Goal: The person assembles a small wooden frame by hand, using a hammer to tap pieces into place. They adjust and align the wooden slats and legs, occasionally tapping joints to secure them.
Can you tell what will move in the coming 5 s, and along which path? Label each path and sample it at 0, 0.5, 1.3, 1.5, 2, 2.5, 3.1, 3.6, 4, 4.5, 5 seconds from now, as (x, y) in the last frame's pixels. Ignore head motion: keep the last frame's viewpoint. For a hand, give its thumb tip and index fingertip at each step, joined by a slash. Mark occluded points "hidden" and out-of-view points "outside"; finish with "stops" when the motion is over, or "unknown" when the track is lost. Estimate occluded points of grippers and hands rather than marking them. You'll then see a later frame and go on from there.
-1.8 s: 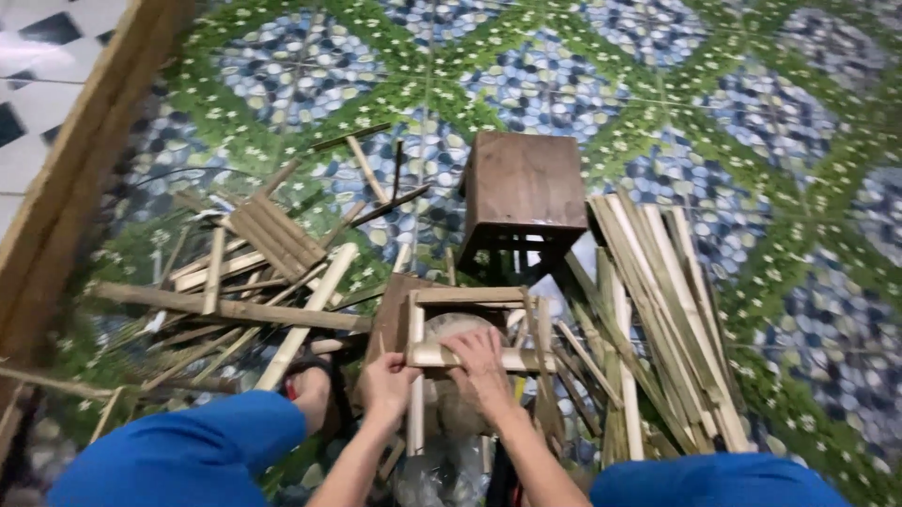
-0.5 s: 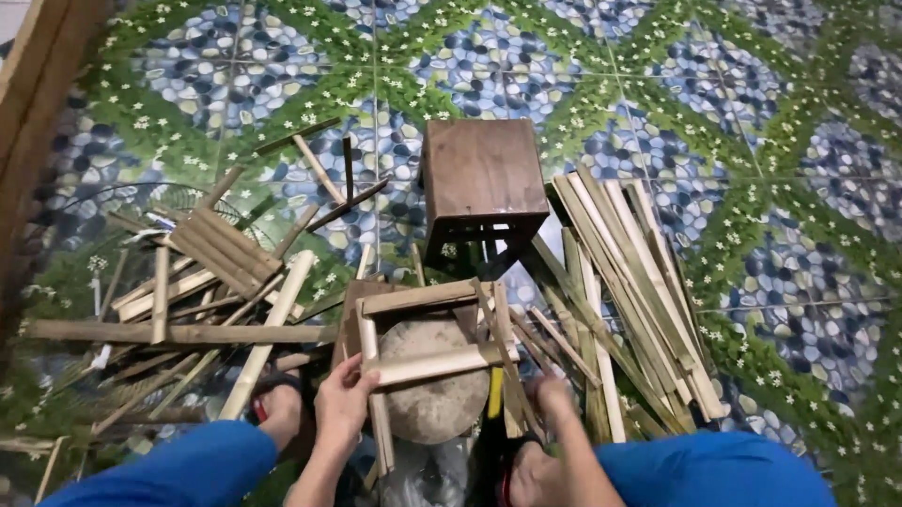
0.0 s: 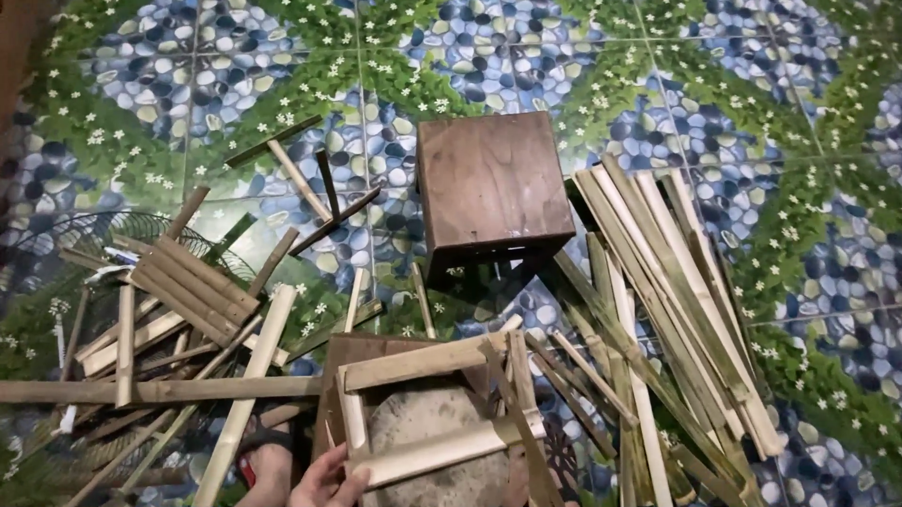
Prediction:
small wooden slat frame: (437, 430) (438, 433) (426, 430) (441, 436) (443, 443) (444, 450) (443, 450) (440, 465) stops
claw hammer with yellow and black handle: (540, 471) (577, 477) outside outside outside outside outside outside outside outside outside
left hand: (360, 477)/(350, 451) (362, 468)/(345, 424) (368, 491)/(385, 499) (371, 497)/(391, 500) (365, 499)/(385, 499) (364, 499)/(384, 499) (353, 493)/(373, 499) outside (354, 501)/outside (367, 501)/outside (374, 485)/outside

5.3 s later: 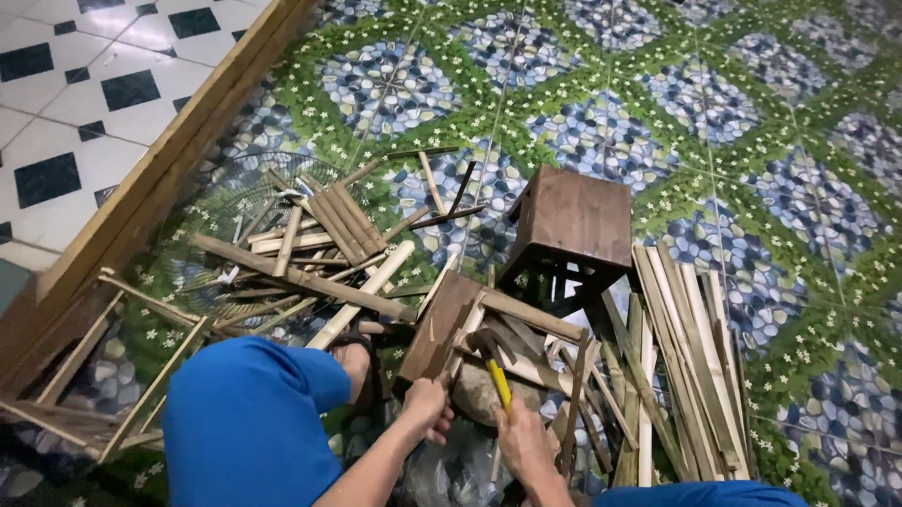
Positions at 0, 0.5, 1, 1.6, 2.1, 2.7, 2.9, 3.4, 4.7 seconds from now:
small wooden slat frame: (519, 359) (516, 352) (516, 349) (517, 363) (520, 361) (521, 361) (521, 359) (518, 361) (499, 348)
claw hammer with yellow and black handle: (499, 383) (506, 377) (494, 364) (499, 372) (498, 386) (491, 390) (496, 392) (501, 387) (609, 371)
left hand: (441, 372)/(444, 411) (445, 374)/(442, 393) (441, 379)/(441, 392) (440, 381)/(440, 406) (444, 379)/(446, 406) (448, 351)/(437, 367) (447, 357)/(436, 373) (446, 360)/(437, 375) (438, 375)/(436, 339)
right hand: (497, 411)/(512, 389) (499, 405)/(508, 398) (491, 391)/(503, 381) (499, 401)/(505, 400) (495, 416)/(503, 417) (486, 419)/(493, 419) (492, 422)/(496, 416) (492, 410)/(502, 405) (590, 368)/(598, 367)

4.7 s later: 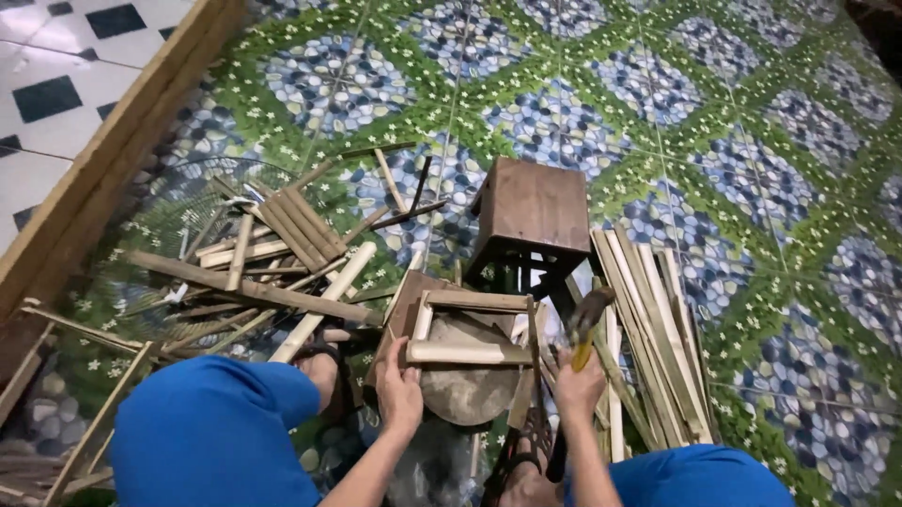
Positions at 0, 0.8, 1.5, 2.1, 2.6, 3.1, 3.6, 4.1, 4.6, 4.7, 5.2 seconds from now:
claw hammer with yellow and black handle: (581, 355) (556, 336) (559, 341) (564, 343) (565, 341) (546, 364) (471, 394) (471, 397) (480, 392) (481, 383) (455, 355)
left hand: (412, 376)/(407, 339) (407, 372)/(407, 354) (415, 358)/(417, 365) (403, 354)/(413, 361) (412, 362)/(417, 370) (412, 359)/(413, 375) (420, 359)/(433, 398) (417, 374)/(435, 420) (422, 374)/(437, 417) (424, 376)/(441, 424) (427, 381)/(437, 427)
right hand: (563, 354)/(570, 353) (544, 355)/(543, 353) (545, 361)/(546, 360) (545, 361)/(549, 365) (545, 358)/(550, 363) (527, 380)/(528, 372) (469, 411)/(476, 392) (465, 412)/(471, 401) (474, 410)/(481, 395) (474, 402)/(480, 386) (454, 375)/(454, 353)

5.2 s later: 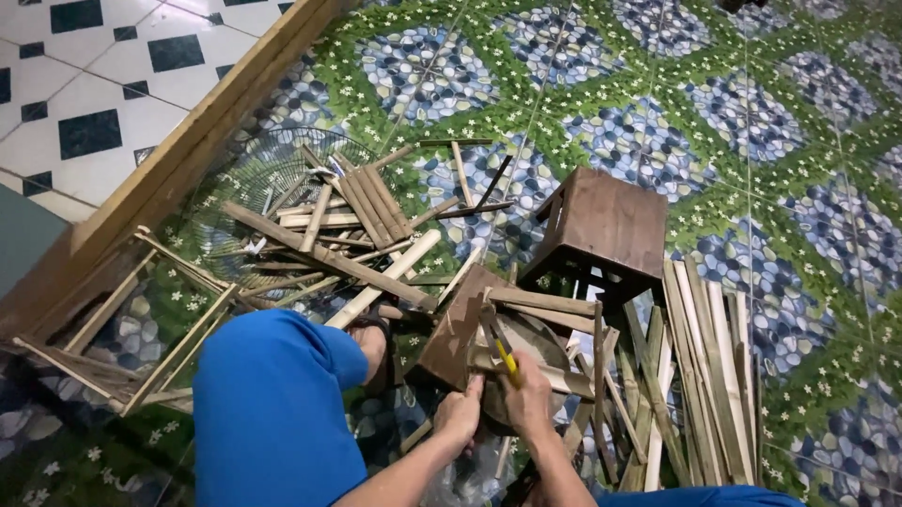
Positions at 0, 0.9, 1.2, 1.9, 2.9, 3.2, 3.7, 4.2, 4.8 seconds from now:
claw hammer with yellow and black handle: (507, 358) (518, 362) (514, 358) (521, 367) (525, 394) (524, 393) (517, 393) (518, 401) (541, 394)
left hand: (475, 377)/(476, 423) (473, 367)/(474, 407) (479, 363)/(463, 382) (482, 364)/(471, 369) (481, 343)/(470, 350) (481, 343)/(470, 351) (477, 346)/(472, 351) (475, 347)/(470, 353) (474, 363)/(472, 346)
right hand: (503, 377)/(508, 355) (514, 377)/(513, 352) (516, 381)/(515, 350) (513, 384)/(523, 363) (523, 413)/(528, 411) (520, 413)/(526, 405) (515, 418)/(521, 410) (512, 423)/(518, 420) (529, 410)/(537, 409)

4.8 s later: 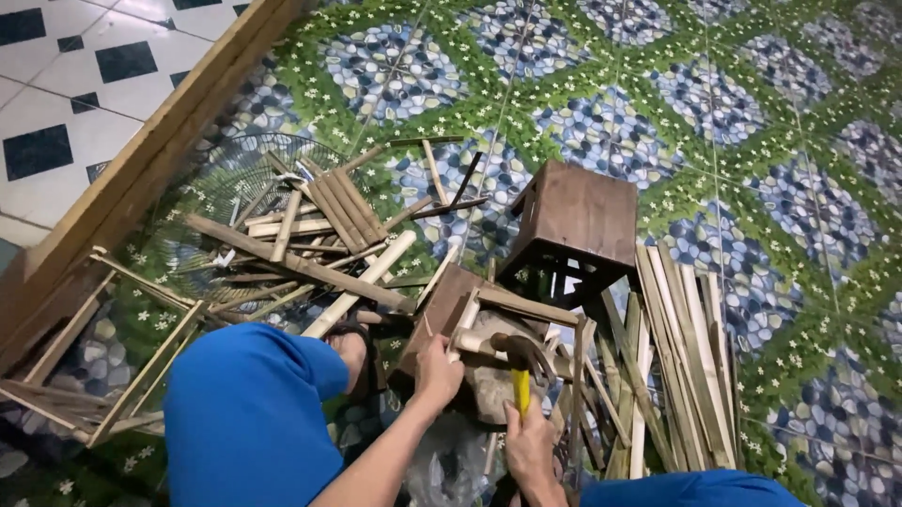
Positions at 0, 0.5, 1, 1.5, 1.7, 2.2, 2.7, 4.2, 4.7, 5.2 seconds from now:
small wooden slat frame: (517, 351) (516, 352) (517, 351) (515, 347) (517, 349) (510, 345) (514, 349) (495, 350) (496, 345) (523, 351)
claw hammer with yellow and black handle: (520, 390) (519, 390) (514, 397) (654, 366) (632, 363) (581, 371) (600, 368) (589, 361) (593, 362) (636, 400)
left hand: (452, 364)/(450, 347) (454, 355)/(457, 346) (459, 353)/(450, 344) (457, 351)/(453, 339) (457, 350)/(453, 339) (454, 353)/(451, 343) (455, 359)/(445, 348) (438, 362)/(440, 353) (432, 346)/(441, 343) (418, 372)/(422, 334)
right hand: (509, 408)/(517, 405) (507, 407)/(511, 414) (503, 415)/(508, 414) (623, 371)/(624, 362) (607, 366)/(608, 357) (563, 382)/(561, 376) (578, 368)/(578, 362) (565, 370)/(566, 358) (570, 368)/(569, 359) (600, 408)/(611, 379)

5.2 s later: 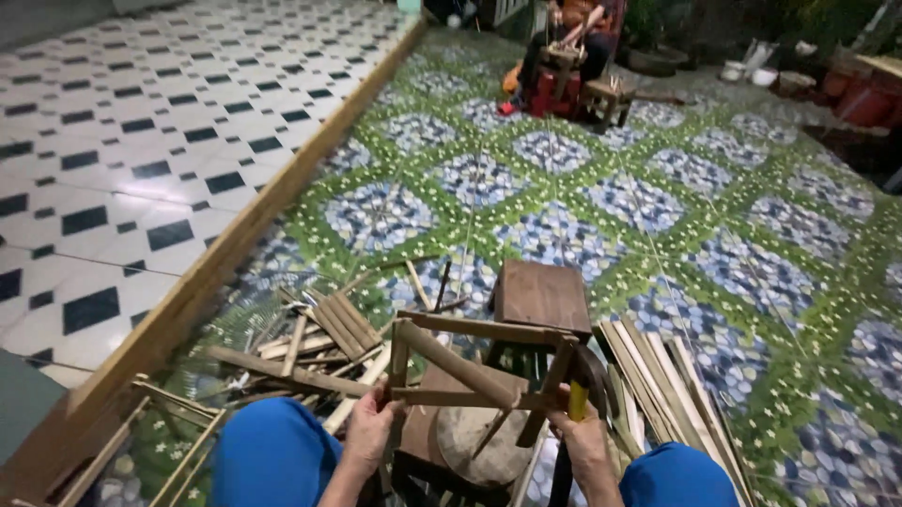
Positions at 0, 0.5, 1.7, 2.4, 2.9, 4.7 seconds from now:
small wooden slat frame: (479, 377) (493, 381) (491, 406) (501, 417) (502, 416) (508, 405)
claw hammer with yellow and black handle: (576, 401) (599, 409) (578, 427) (584, 454) (583, 453) hidden
left hand: (398, 407)/(398, 378) (406, 414)/(411, 382) (436, 412)/(438, 409) (452, 410)/(441, 405) (447, 424)/(444, 404) (457, 408)/(453, 411)
right hand: (549, 413)/(555, 391) (568, 421)/(574, 393) (555, 436)/(559, 428) (563, 456)/(568, 455) (562, 459)/(568, 458) outside

